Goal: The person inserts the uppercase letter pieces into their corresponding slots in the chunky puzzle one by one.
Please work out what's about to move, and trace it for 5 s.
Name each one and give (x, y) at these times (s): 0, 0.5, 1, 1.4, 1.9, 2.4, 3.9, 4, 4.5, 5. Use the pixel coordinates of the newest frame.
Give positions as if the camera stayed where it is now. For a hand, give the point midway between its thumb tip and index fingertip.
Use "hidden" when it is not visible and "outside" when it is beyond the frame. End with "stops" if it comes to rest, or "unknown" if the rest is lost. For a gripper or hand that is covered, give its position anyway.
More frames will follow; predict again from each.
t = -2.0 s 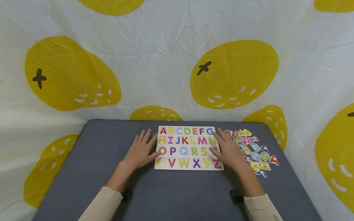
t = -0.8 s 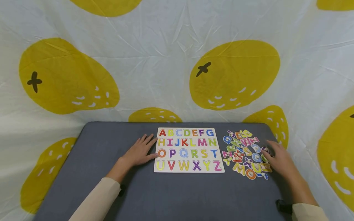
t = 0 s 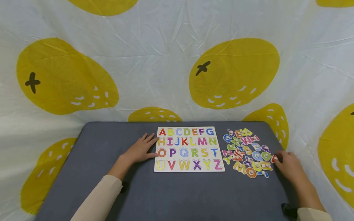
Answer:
red letter A piece: (274, 158) (273, 155) (252, 146) (223, 137) (194, 134) (169, 131) (162, 131) stops
right hand: (281, 158) (279, 157) (257, 149) (228, 138) (197, 135) (172, 132) (167, 130) (169, 129) (191, 128) (227, 127)

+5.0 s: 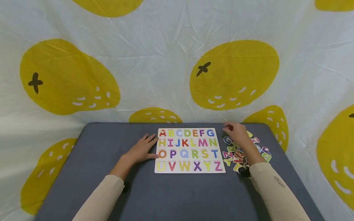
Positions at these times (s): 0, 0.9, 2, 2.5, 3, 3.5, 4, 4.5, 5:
yellow letter B piece: (249, 134) (247, 133) (218, 128) (187, 130) (172, 132) stops
right hand: (228, 129) (253, 135) (223, 128) (190, 129) (174, 132) (172, 133) (176, 130) (195, 126) (230, 133)

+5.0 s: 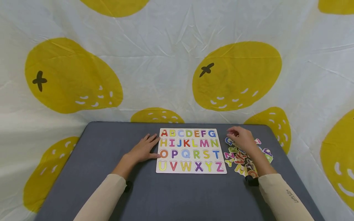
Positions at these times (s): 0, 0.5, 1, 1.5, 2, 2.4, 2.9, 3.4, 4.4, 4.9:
light blue letter C piece: (258, 149) (258, 149) (257, 149) (257, 144) (240, 137) (215, 134) (191, 132) (180, 133) stops
right hand: (232, 134) (257, 144) (263, 151) (263, 147) (245, 139) (220, 135) (194, 131) (184, 133) (193, 130) (223, 136)

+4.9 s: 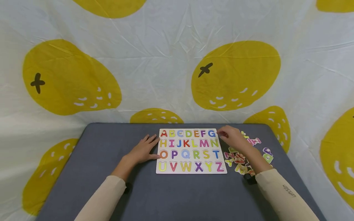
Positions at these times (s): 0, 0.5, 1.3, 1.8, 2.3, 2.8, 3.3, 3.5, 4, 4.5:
green letter D piece: (268, 158) (268, 158) (267, 157) (267, 153) (243, 141) (212, 136) (192, 134) (189, 133) stops
right hand: (223, 136) (256, 146) (270, 159) (270, 154) (246, 143) (217, 138) (196, 135) (192, 134) stops

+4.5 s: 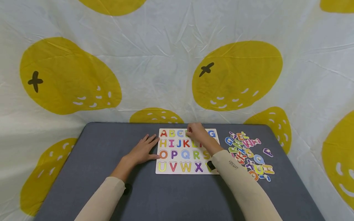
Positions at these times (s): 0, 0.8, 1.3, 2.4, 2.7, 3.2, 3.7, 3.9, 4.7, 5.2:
orange letter E piece: (240, 136) hidden hidden (240, 135) (233, 134) (213, 133) (198, 133) stops
right hand: (191, 134) (213, 129) (241, 132) (245, 136) (238, 135) (217, 134) (200, 133) (199, 134) (207, 131) (234, 133)

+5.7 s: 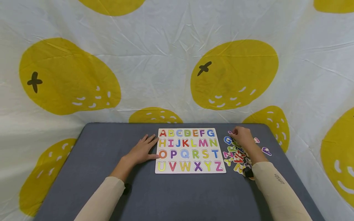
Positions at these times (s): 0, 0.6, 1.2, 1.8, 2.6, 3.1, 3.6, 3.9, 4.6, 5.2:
purple letter F piece: (231, 133) (223, 130) (204, 131) stops
blue letter G piece: (228, 141) (228, 141) (228, 141) (228, 141) (228, 141) (228, 141) (228, 141) (227, 139) (219, 135) (210, 132)
right hand: (236, 135) (228, 131) (208, 131) (205, 133) (215, 130) (237, 133) (234, 138) (231, 139) (222, 135) (212, 132)

